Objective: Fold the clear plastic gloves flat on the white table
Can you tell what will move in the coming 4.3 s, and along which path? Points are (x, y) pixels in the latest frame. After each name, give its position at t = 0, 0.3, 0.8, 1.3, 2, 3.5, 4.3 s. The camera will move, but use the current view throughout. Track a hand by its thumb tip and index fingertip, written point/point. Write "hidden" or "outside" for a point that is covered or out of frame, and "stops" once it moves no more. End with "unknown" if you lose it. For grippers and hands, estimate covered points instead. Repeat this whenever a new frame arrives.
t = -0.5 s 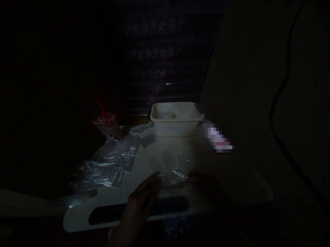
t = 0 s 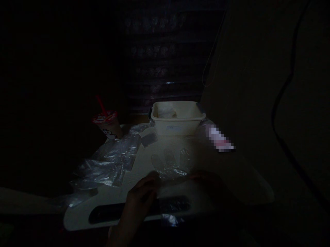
clear plastic glove: (174, 185) (174, 187) (174, 176) (172, 173) (174, 169) (171, 168) (170, 167)
left hand: (153, 190)/(160, 188) (154, 189)/(158, 185) (156, 180)/(159, 180) (156, 177)/(155, 173) (175, 177)/(170, 162) (174, 178)/(163, 160) (175, 178)/(160, 161)
right hand: (197, 180)/(189, 181) (196, 178)/(188, 177) (188, 169)/(184, 165) (187, 168)/(185, 158) (187, 166)/(184, 158) (176, 172)/(174, 157) (174, 173)/(176, 157)

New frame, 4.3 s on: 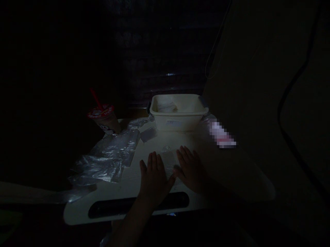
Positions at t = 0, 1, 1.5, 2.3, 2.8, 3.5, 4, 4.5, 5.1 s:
clear plastic glove: (170, 163) (169, 163) (169, 163) (173, 163) (173, 162) (174, 143) (173, 149) stops
right hand: (174, 169)/(176, 153) (174, 168)/(176, 152) (175, 168)/(176, 153) (193, 150)/(188, 142) (194, 148)/(189, 142) (194, 132)/(178, 139) (186, 140)/(179, 142) (182, 145)/(180, 145) (183, 144)/(182, 146)

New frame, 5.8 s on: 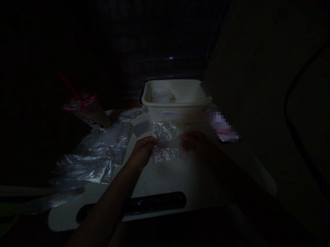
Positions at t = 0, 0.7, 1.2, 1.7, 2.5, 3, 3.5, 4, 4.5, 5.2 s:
clear plastic glove: (167, 142) (168, 144) (173, 147) (175, 149) (166, 151) (165, 150) (167, 149) (169, 150) (172, 149) (173, 152)
left hand: (160, 142)/(158, 144) (157, 143)/(157, 142) (154, 143)/(156, 140) (164, 154)/(166, 142) (163, 160)/(163, 145) (164, 160)/(163, 144) stops
right hand: (182, 137)/(181, 141) (185, 139)/(182, 138) (188, 134)/(186, 134) (192, 135)/(185, 131) (159, 164)/(161, 145) (161, 163)/(163, 145) (166, 161)/(170, 142) (171, 158)/(177, 140) (184, 148)/(184, 139) (179, 143)/(178, 143)

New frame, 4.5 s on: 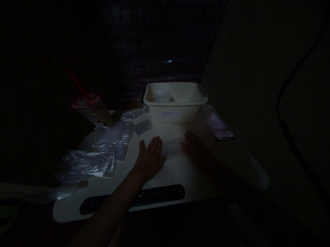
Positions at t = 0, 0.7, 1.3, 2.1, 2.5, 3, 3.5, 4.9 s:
clear plastic glove: (171, 146) (172, 149) (159, 142) (161, 140) (160, 145) (158, 144) (155, 147) (155, 147)
left hand: (165, 154)/(162, 141) (164, 154)/(163, 139) (154, 139)/(155, 142) (153, 139)/(156, 142) (149, 143)/(154, 144) (154, 146)/(155, 134) (158, 153)/(159, 140) (156, 151)/(156, 140)
right hand: (183, 145)/(183, 137) (177, 141)/(177, 141) (165, 125)/(163, 130) (163, 138)/(164, 141) (167, 136)/(163, 138) (161, 139)/(157, 131) (151, 157)/(151, 140) (152, 157)/(153, 140)

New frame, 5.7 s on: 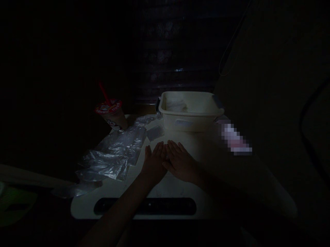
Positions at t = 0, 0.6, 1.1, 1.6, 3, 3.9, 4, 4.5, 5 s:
clear plastic glove: (166, 154) (166, 154) (173, 156) (175, 157) (169, 149) (170, 145) (171, 145) (180, 89) (175, 102)
left hand: (168, 160)/(168, 148) (168, 160)/(167, 147) (171, 160)/(169, 146) (172, 161)/(171, 146) (164, 149)/(164, 151) (159, 145)/(160, 148) (157, 145)/(159, 145) (159, 148)/(157, 137) (159, 149)/(158, 137)
right hand: (163, 164)/(165, 146) (163, 164)/(165, 147) (175, 147)/(174, 147) (175, 148)/(176, 150) (173, 146)/(172, 140) (175, 143)/(178, 148) (176, 143)/(180, 148) (186, 92)/(189, 95) (179, 101)/(180, 100)

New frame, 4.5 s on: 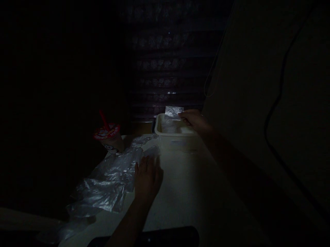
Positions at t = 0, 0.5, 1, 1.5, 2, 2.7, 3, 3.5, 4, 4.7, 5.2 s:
clear plastic glove: (174, 113) (170, 123) (171, 126) stops
clear plastic glove: (151, 152) (151, 152) (151, 152) (142, 158) (141, 155) (145, 157) (151, 155) (157, 153) (162, 151) (171, 160) (170, 165)
left hand: (158, 170)/(155, 159) (157, 171)/(156, 158) (156, 170)/(153, 160) (141, 169)/(141, 159) (143, 166)/(138, 156) (147, 167)/(143, 156) (154, 167)/(148, 155) (148, 167)/(151, 160) (150, 167)/(151, 162) (152, 168)/(156, 164) (153, 168)/(154, 163)
right hand: (179, 116)/(182, 119) (173, 122)/(175, 121) (177, 121)/(172, 119) (148, 160)/(142, 155) (144, 156)/(143, 157) (151, 159)/(149, 160) (152, 154)/(147, 150) (169, 153)/(160, 149) (177, 148)/(175, 150) (187, 156)/(186, 154) (185, 160)/(185, 154)

